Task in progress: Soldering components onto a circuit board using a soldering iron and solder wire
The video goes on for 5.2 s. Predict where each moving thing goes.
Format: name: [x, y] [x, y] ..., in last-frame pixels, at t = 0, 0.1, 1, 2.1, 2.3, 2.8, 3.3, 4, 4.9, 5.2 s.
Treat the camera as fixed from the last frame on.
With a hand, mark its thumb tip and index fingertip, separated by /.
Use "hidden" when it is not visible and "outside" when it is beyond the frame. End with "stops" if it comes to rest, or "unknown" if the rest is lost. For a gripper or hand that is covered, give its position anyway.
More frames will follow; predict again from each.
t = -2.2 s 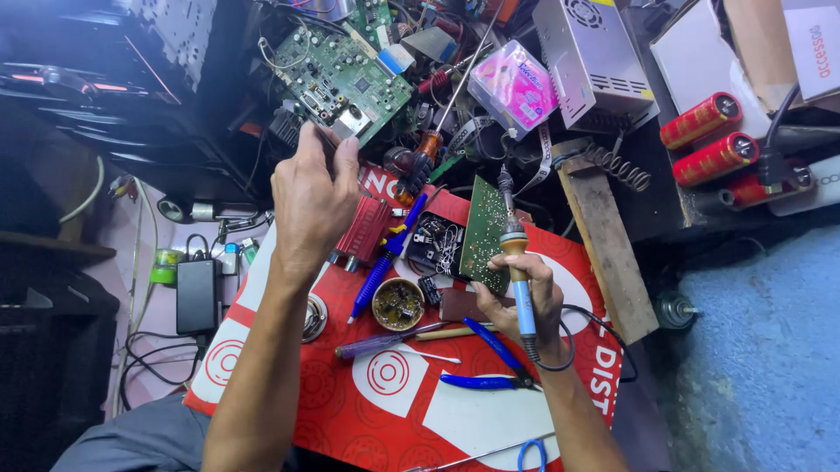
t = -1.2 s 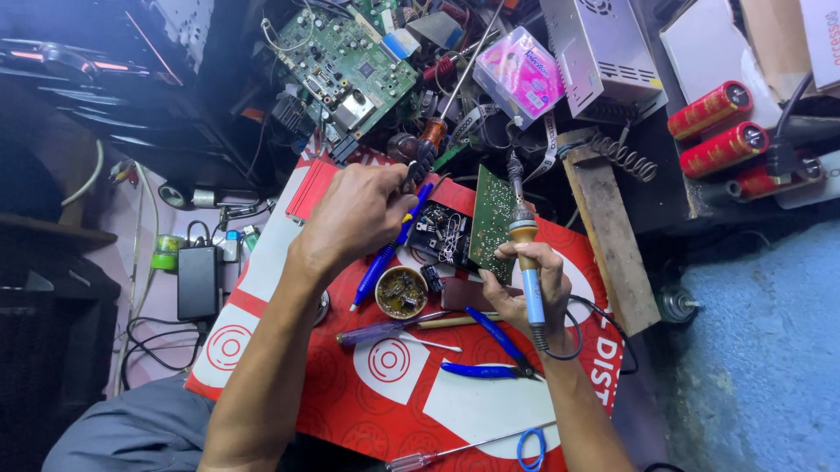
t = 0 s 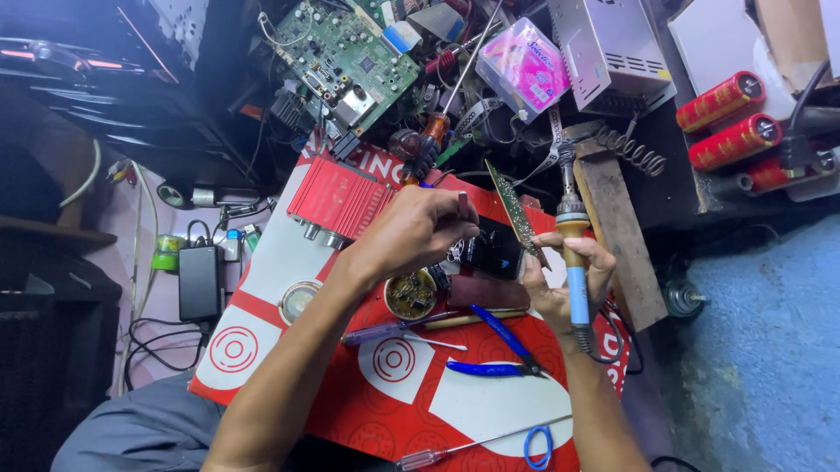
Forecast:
soldering iron with blue handle: [574, 243] [580, 242] [544, 246] [524, 212] [520, 215] [521, 218] [518, 221] [517, 222] [515, 228] [512, 228]
small green circuit board: [514, 212] [517, 210] [504, 223] [486, 224] stops
metal tweezers: [462, 208] [468, 214] [433, 163] [407, 146] [412, 168] [418, 164] [414, 163] stops
left hand: [472, 229]/[474, 228] [480, 232]/[487, 233] [452, 177]/[448, 177] [419, 165]/[410, 159] [416, 181]/[405, 181] [423, 183]/[413, 182] [416, 180]/[406, 184] stops
right hand: [523, 251]/[568, 239] [531, 250]/[575, 241] [498, 265]/[540, 247] [495, 224]/[498, 213] [492, 232]/[496, 219] [496, 235]/[498, 218] [495, 237]/[497, 223] [492, 238]/[494, 224] [494, 246]/[493, 230] [491, 246]/[490, 232]

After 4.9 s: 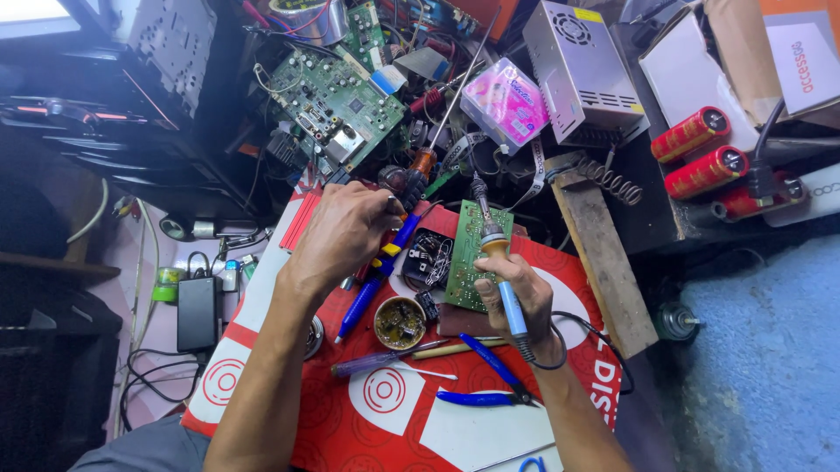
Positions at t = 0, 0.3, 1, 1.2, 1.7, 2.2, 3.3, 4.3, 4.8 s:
metal tweezers: [394, 205] [394, 204] [394, 203] [395, 204] [394, 203] [396, 202] [369, 183] [410, 210] [407, 202]
blue and yellow desoldering pump: [377, 278] [377, 278] [377, 278] [377, 278] [377, 278] [377, 278] [377, 278] [366, 284] [361, 298]
left hand: [399, 222]/[389, 223] [398, 221]/[389, 224] [399, 221]/[388, 223] [400, 222]/[388, 224] [401, 218]/[392, 222] [397, 220]/[385, 226] [388, 203]/[384, 201] [420, 218]/[423, 213] [419, 213]/[416, 216]

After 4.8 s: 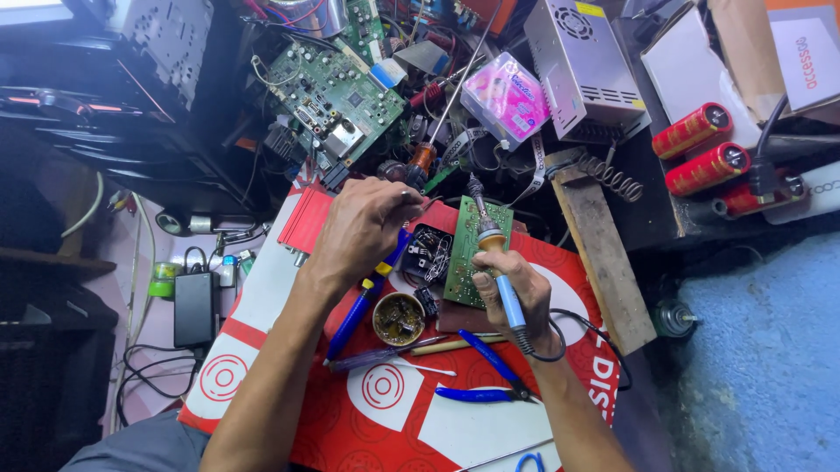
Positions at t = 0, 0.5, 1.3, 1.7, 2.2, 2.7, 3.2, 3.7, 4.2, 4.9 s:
metal tweezers: [411, 197] [409, 197] [408, 197] [407, 197] [408, 197] [406, 197] [400, 196] [438, 223] [410, 206] [400, 201]
blue and yellow desoldering pump: [366, 292] [361, 302] [361, 302] [361, 302] [361, 302] [361, 302] [361, 302] [361, 302] [361, 302] [361, 311]
left hand: [422, 208]/[420, 210] [416, 212]/[406, 212] [416, 217]/[402, 216] [415, 217]/[401, 218] [415, 219]/[401, 220] [414, 213]/[398, 216] [410, 209]/[396, 215] [453, 233]/[454, 233] [427, 218]/[427, 215] [404, 222]/[397, 224]

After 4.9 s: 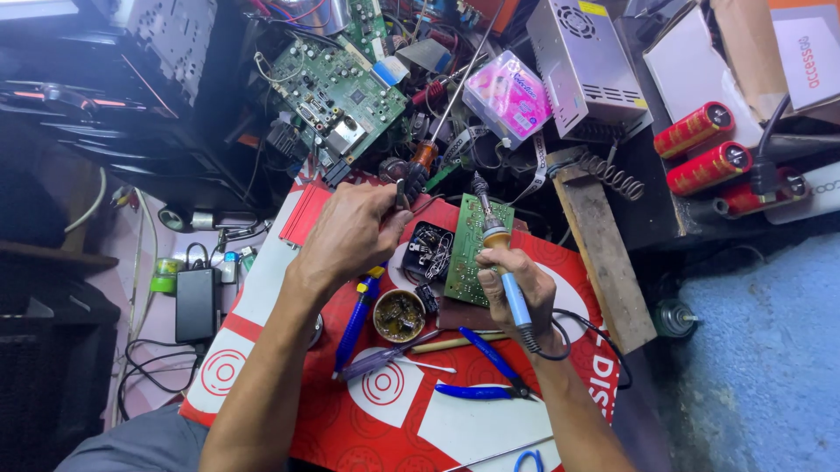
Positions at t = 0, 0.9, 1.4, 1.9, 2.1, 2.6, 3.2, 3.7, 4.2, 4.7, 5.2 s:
soldering iron with blue handle: [501, 256] [505, 262] [497, 267] [495, 269] [490, 267] [495, 263] [494, 264] [495, 262] [497, 261] [480, 254] [515, 250]
small green circuit board: [472, 250] [475, 256] [481, 265] [481, 269] [478, 267] [481, 262] [478, 260] [480, 258] [479, 256] [481, 249] [492, 251]
metal tweezers: [402, 198] [390, 201] [376, 269] [382, 268] [378, 262] [383, 266] [381, 263] [382, 259] [389, 244] [423, 212] [416, 216]
blue and yellow desoldering pump: [362, 307] [359, 337] stops
left hand: [406, 218]/[398, 220] [398, 218]/[399, 215] [389, 272]/[385, 267] [391, 270]/[389, 262] [388, 266]/[387, 260] [391, 264]/[390, 262] [391, 262]/[389, 262] [391, 256]/[393, 256] [404, 243]/[403, 240] [445, 224]/[439, 220] [432, 236]/[428, 234]
right hand: [480, 270]/[481, 256] [482, 272]/[481, 259] [476, 277]/[477, 263] [473, 280]/[473, 265] [467, 280]/[468, 265] [475, 276]/[475, 261] [474, 278]/[473, 260] [475, 277]/[474, 260] [476, 275]/[476, 258] [435, 308]/[466, 257] [470, 292]/[496, 255]

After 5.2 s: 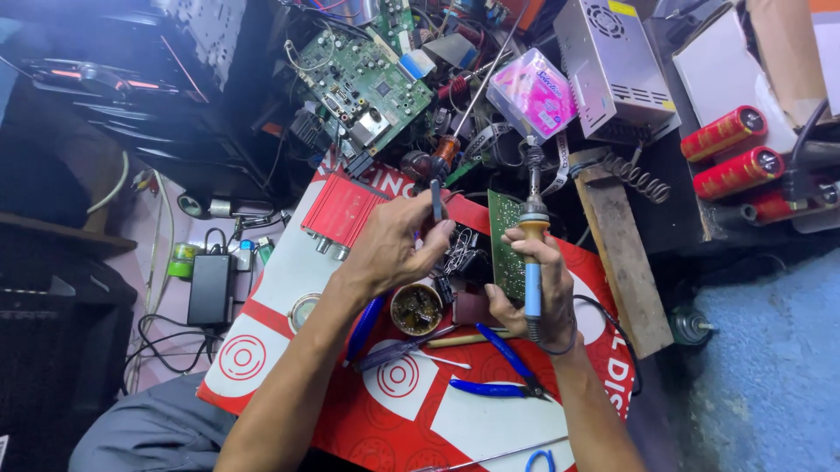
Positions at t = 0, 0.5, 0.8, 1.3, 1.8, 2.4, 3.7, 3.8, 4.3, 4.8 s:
soldering iron with blue handle: [533, 244] [545, 242] [532, 244] [497, 250] [494, 249] [494, 248] [504, 248] [505, 247] [519, 249] [516, 249]
small green circuit board: [509, 244] [515, 244] [509, 244] [497, 248] stops
metal tweezers: [436, 206] [458, 221] [456, 223] [444, 199] [449, 255] [450, 258] [438, 208] [435, 199] [437, 200] [442, 196]
left hand: [450, 226]/[446, 224] [469, 239]/[470, 242] [466, 245]/[461, 247] [441, 216]/[441, 220] [434, 271]/[427, 268] [433, 276]/[428, 271] [439, 225]/[437, 221] [439, 216]/[439, 213] [444, 218]/[445, 212] [450, 217]/[451, 210]
right hand: [485, 284]/[514, 249] [504, 283]/[527, 249] [490, 283]/[513, 248] [457, 291]/[479, 249] [453, 297]/[475, 250] [453, 297]/[478, 248] [458, 292]/[488, 248] [459, 289]/[490, 248] [487, 267]/[498, 249] [476, 272]/[497, 254]

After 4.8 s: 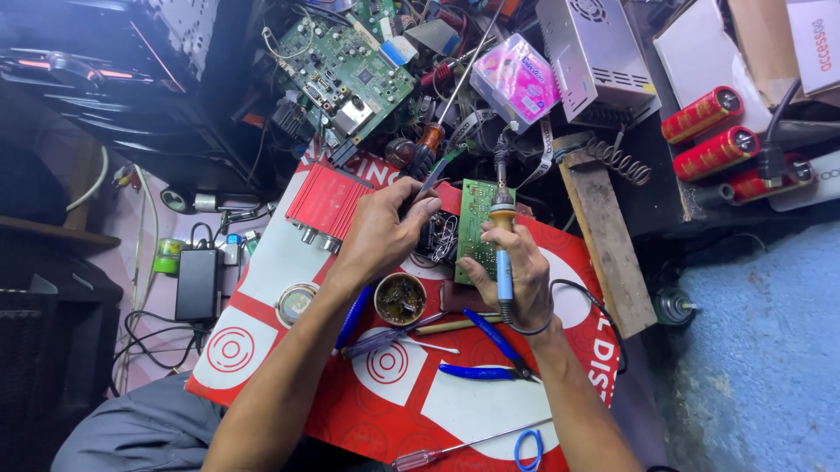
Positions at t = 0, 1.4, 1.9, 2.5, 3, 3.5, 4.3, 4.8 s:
soldering iron with blue handle: [503, 235] [496, 233] [521, 235] [523, 233] [512, 235] [571, 237] stops
small green circuit board: [480, 233] [475, 233] [493, 232] [497, 229] [487, 228] [536, 221] [528, 223] [528, 223]
metal tweezers: [428, 184] [446, 218] [457, 221] [464, 228] [458, 226] [430, 184] [447, 209] [466, 227]
left hand: [437, 204]/[437, 197] [452, 232]/[452, 243] [470, 237]/[478, 237] [477, 243]/[487, 238] [485, 253]/[480, 246] [436, 194]/[449, 203] [463, 220]/[464, 218] [481, 246]/[480, 246]
right hand: [464, 259]/[484, 240] [448, 266]/[478, 234] [483, 272]/[507, 238] [482, 268]/[509, 231] [473, 271]/[501, 237] [505, 277]/[561, 244] [507, 280]/[552, 244] [514, 280]/[555, 243]

